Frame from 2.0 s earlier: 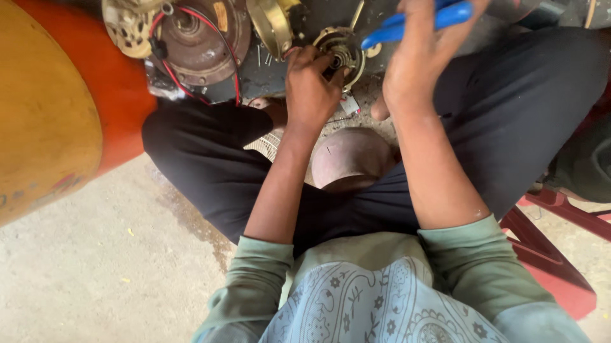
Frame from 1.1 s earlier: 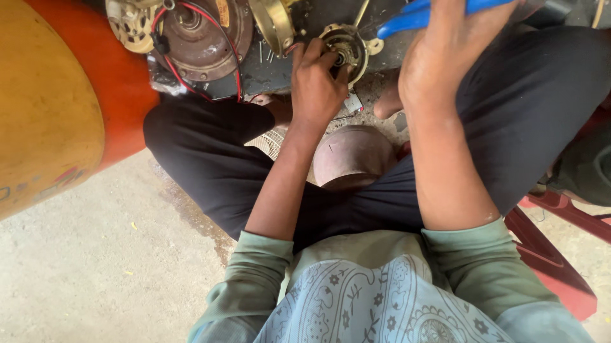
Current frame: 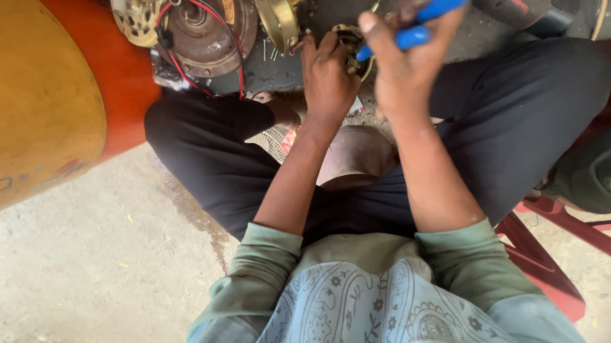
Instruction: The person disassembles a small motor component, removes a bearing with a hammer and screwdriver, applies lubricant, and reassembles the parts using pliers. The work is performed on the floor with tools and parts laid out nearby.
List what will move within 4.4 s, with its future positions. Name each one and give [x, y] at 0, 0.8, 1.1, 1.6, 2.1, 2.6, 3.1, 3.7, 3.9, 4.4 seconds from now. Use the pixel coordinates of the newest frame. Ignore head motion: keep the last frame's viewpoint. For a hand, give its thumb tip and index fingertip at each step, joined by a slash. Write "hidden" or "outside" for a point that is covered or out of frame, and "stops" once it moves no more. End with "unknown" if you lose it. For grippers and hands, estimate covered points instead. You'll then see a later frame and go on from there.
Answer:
blue-handled pliers: [406, 29] [474, 29] [468, 37] [474, 36] [484, 34] [476, 30] [473, 32] [458, 41] [441, 46] [434, 50]
small dark metal sleeve: hidden [345, 58] hidden hidden hidden [311, 72] [311, 72] hidden hidden hidden
left hand: [346, 67]/[350, 48] [347, 67]/[343, 52] [338, 56]/[334, 47] [342, 39]/[339, 40] [335, 51]/[328, 46] [162, 42]/[153, 30] [141, 26]/[131, 15] [362, 95]/[310, 50] [358, 83]/[324, 40] [351, 63]/[324, 38]
right hand: [369, 26]/[420, 6] outside outside outside outside outside outside [468, 27]/outside [453, 28]/outside [443, 35]/outside

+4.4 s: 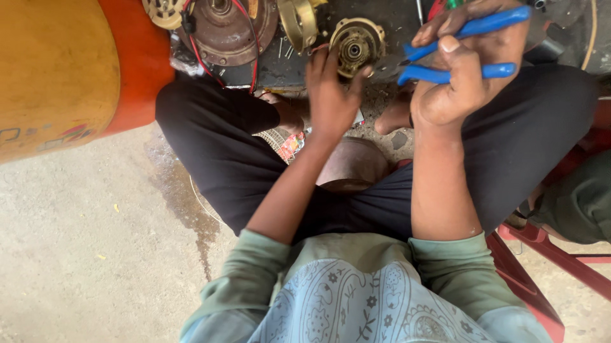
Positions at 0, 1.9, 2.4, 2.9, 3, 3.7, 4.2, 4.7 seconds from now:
blue-handled pliers: [441, 57] [452, 10] [447, 10] [441, 9] [412, 14] [428, 17] [511, 70] [477, 77]
round brass motor end cover with lever: [356, 49] [373, 48] [373, 49] [377, 50] [375, 49] [376, 49] [373, 46] [372, 45]
left hand: [360, 70]/[337, 44] [379, 57]/[371, 42] [378, 59]/[372, 43] [381, 58]/[374, 41] [381, 59]/[374, 41] [381, 58]/[374, 39] [367, 52]/[366, 46] [366, 47]/[362, 50]
right hand: [450, 44]/[475, 12] outside unknown

